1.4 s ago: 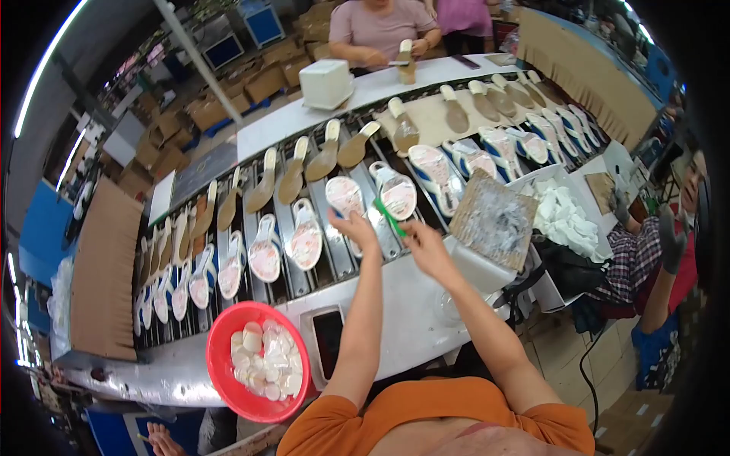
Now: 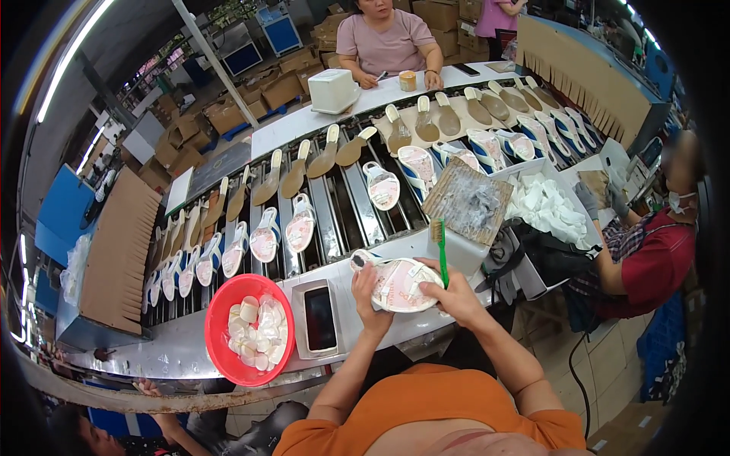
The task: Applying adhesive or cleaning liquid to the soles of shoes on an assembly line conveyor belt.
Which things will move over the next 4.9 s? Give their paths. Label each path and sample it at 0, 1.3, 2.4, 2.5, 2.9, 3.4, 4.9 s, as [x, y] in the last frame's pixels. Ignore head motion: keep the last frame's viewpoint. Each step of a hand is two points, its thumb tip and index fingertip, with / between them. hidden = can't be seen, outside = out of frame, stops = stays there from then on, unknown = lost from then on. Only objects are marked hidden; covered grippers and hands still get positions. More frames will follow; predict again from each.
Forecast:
blue and white wedge sandal: [397, 283] [383, 274] [349, 302] [355, 307] [375, 315] [383, 315] [389, 313]
green toothbrush: [441, 253] [431, 264] [422, 310] [437, 306] [462, 298] [449, 286] [409, 294]
left hand: [398, 290]/[373, 272] [374, 298]/[369, 294] [377, 305]/[360, 295] [381, 309]/[365, 297] [406, 322]/[375, 296] [409, 320]/[375, 289] [415, 325]/[371, 303]
right hand: [420, 289]/[415, 265] [402, 294]/[408, 264] [440, 321]/[434, 314] [453, 318]/[450, 311] [471, 305]/[474, 299] [464, 293]/[466, 292] [419, 298]/[421, 295]

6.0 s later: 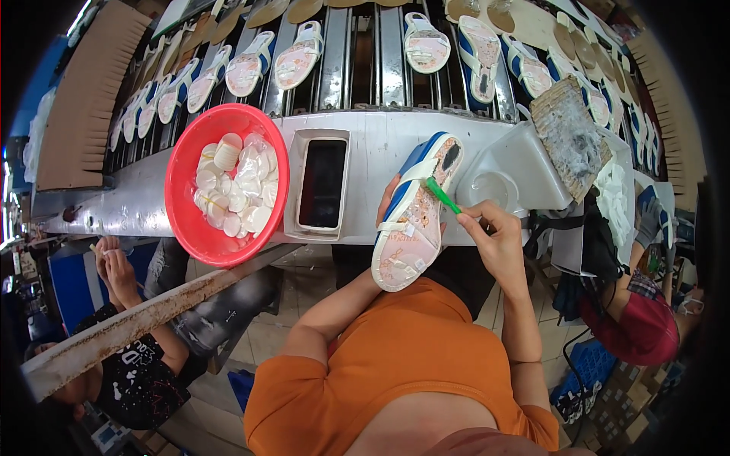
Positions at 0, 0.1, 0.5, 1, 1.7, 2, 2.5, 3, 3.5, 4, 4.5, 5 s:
blue and white wedge sandal: [415, 211] [417, 211] [417, 211] [420, 210] [418, 192] [414, 152] [417, 131] [397, 125] [389, 170] [458, 182] [472, 187] [473, 186]
green toothbrush: [446, 199] [444, 204] [419, 245] [445, 213] [389, 269] [398, 259] [432, 222] [509, 213] [496, 216] [513, 172] [526, 141] [524, 187]
left hand: [448, 238]/[398, 181] [447, 236]/[398, 176] [447, 233]/[401, 176] [434, 211]/[399, 164] [425, 201]/[407, 143] [443, 187]/[434, 148] [448, 168]/[439, 137] [424, 165]/[397, 135] [356, 148]/[390, 140] [432, 164]/[450, 152] [455, 184]/[462, 154] [452, 167]/[467, 158]
right hand: [463, 218]/[466, 215] [461, 224]/[465, 221] [445, 253]/[448, 245] [459, 233]/[465, 229] [427, 277]/[436, 268] [432, 262]/[440, 257] [448, 230]/[449, 222] [517, 228]/[523, 224] [506, 223]/[499, 226] [523, 190]/[527, 182] [540, 159]/[544, 152] [546, 197]/[555, 190]

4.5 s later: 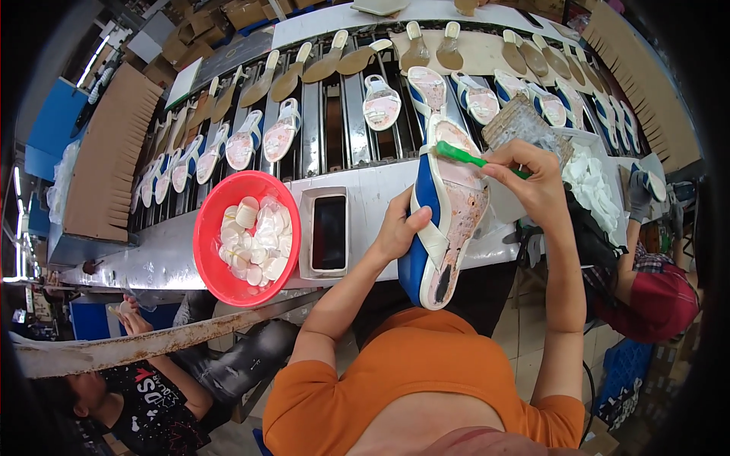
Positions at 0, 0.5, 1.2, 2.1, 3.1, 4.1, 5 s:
blue and white wedge sandal: [445, 211] [446, 210] [426, 200] [407, 189] [371, 169] [419, 194] [430, 204]
green toothbrush: [473, 161] [481, 197] [459, 266] [448, 301] [450, 272] [451, 182] [475, 144]
left hand: [426, 210]/[435, 188] [421, 197]/[440, 190] [399, 185]/[419, 176] [372, 166]/[408, 154] [337, 169]/[352, 141] [393, 186]/[409, 172] [401, 198]/[423, 183]
right hand: [488, 171]/[491, 165] [502, 200]/[508, 192] [483, 265]/[492, 258] [477, 288]/[479, 278] [475, 266]/[485, 261] [474, 196]/[480, 188] [494, 158]/[502, 156]

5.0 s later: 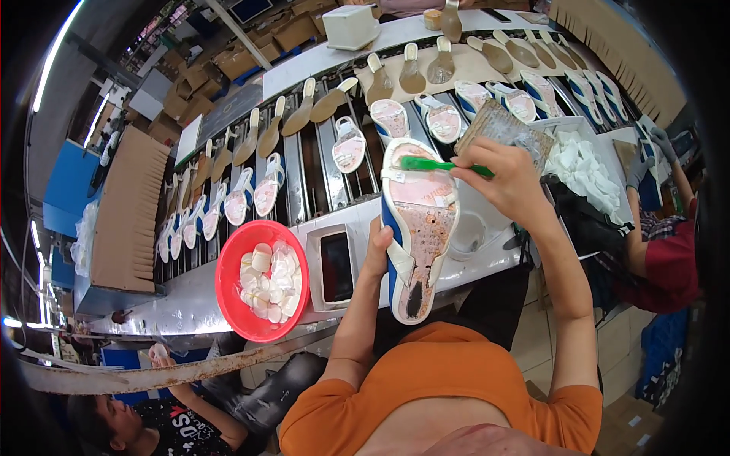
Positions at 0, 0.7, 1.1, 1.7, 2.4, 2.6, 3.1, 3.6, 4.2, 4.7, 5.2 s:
blue and white wedge sandal: [417, 228] [408, 223] [391, 237] [392, 242] [389, 243] [389, 243] [389, 243] [389, 243] [389, 243] [396, 245] [418, 241]
green toothbrush: [439, 165] [435, 255] [510, 166] [548, 125] [564, 117] [577, 113] [556, 129] [443, 170] [450, 155] [475, 199] [431, 214]
small white fabric strip: hidden hidden hidden hidden hidden hidden hidden [422, 218] [435, 222] [460, 239] [429, 266]
left hand: [384, 229]/[410, 209] [380, 215]/[406, 206] [373, 233]/[378, 220] [385, 225]/[370, 213] [255, 308]/[259, 304] [236, 328]/[239, 325] [233, 293]/[244, 293] [392, 219]/[394, 201] [427, 246]/[420, 248] [395, 228]/[377, 223] [395, 231]/[405, 215]
right hand: [460, 174]/[468, 170] [459, 251]/[468, 244] [512, 179]/[523, 175] [541, 151]/[548, 147] [554, 138]/[564, 138] [573, 136]/[581, 131] [550, 148]/[550, 133] [447, 217]/[445, 199] [446, 194]/[450, 188] [465, 236]/[472, 232] [429, 244]/[436, 235]

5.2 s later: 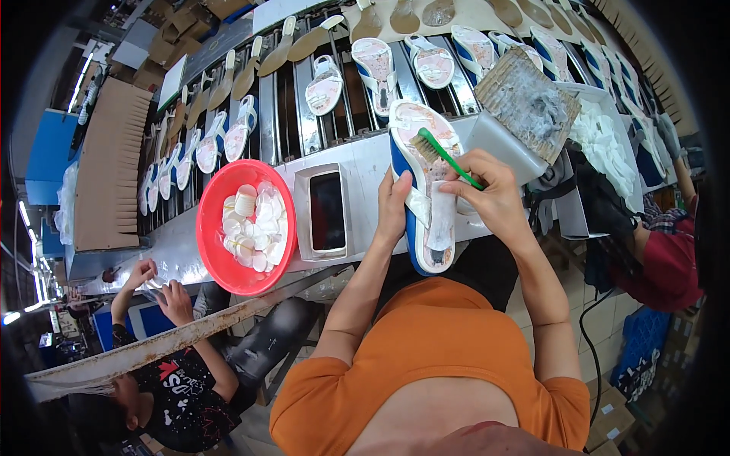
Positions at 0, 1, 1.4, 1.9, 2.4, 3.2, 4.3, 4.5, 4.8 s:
blue and white wedge sandal: [425, 186] [414, 186] [412, 188] [417, 190] [412, 190] [407, 191] [406, 180] [415, 181] [416, 179]
green toothbrush: [448, 158] [450, 208] [465, 208] [452, 222] [443, 211] [476, 161] [460, 155] [439, 164] [429, 187]
small white fabric strip: [441, 217] [428, 190] [433, 214] [434, 211] [429, 214] [424, 193] [431, 205] [439, 208] [440, 210]
left hand: [403, 173]/[413, 156] [389, 174]/[405, 160] [388, 173]/[404, 161] [389, 178]/[406, 165] [388, 184]/[400, 164] [382, 180]/[403, 165] [384, 170]/[400, 156] [392, 171]/[404, 155] [391, 170]/[401, 158]
right hand: [444, 192]/[452, 182] [471, 213]/[466, 197] [479, 222]/[473, 207] [465, 229]/[462, 219] [462, 216]/[465, 204] [476, 180]/[477, 167] [460, 192]/[465, 183] [450, 181]/[457, 172] [453, 188]/[455, 175]

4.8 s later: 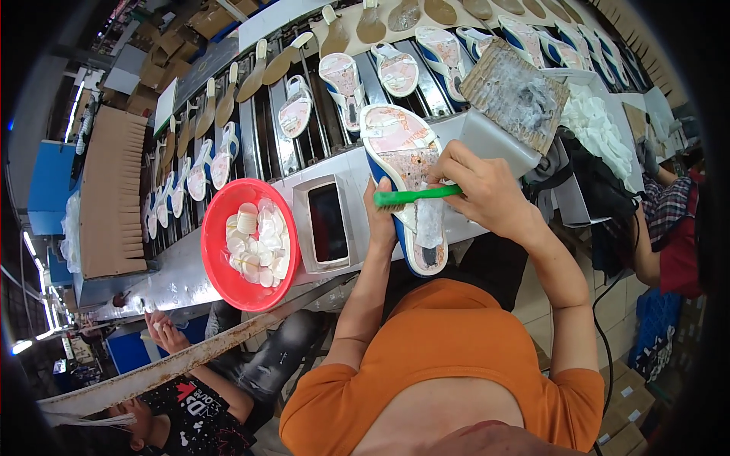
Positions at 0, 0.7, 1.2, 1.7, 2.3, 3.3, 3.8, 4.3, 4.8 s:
blue and white wedge sandal: [406, 186] [401, 194] [401, 194] [406, 191] [402, 185] [412, 208] stops
green toothbrush: [417, 195] [451, 120] [442, 237] [447, 232] [441, 203] [477, 149] [535, 102] [471, 150] [448, 143]
small white fabric strip: [430, 218] [415, 209] [418, 206] [424, 220] [423, 210] [459, 145] [447, 148] [431, 172] [421, 186]
left hand: [380, 180]/[391, 165] [374, 185]/[399, 166] [373, 178]/[396, 164] [378, 186]/[397, 165] [379, 183]/[390, 165] [408, 161]/[391, 147] [432, 165]/[423, 159] [428, 183]/[417, 169] [419, 206]/[409, 188]
right hand: [443, 193]/[443, 181] [446, 157]/[453, 130] [474, 241]/[466, 231] [470, 239]/[465, 226] [464, 212]/[464, 205] [488, 167]/[475, 164] [541, 133]/[541, 119] [457, 166]/[437, 167] [430, 169]/[418, 169]

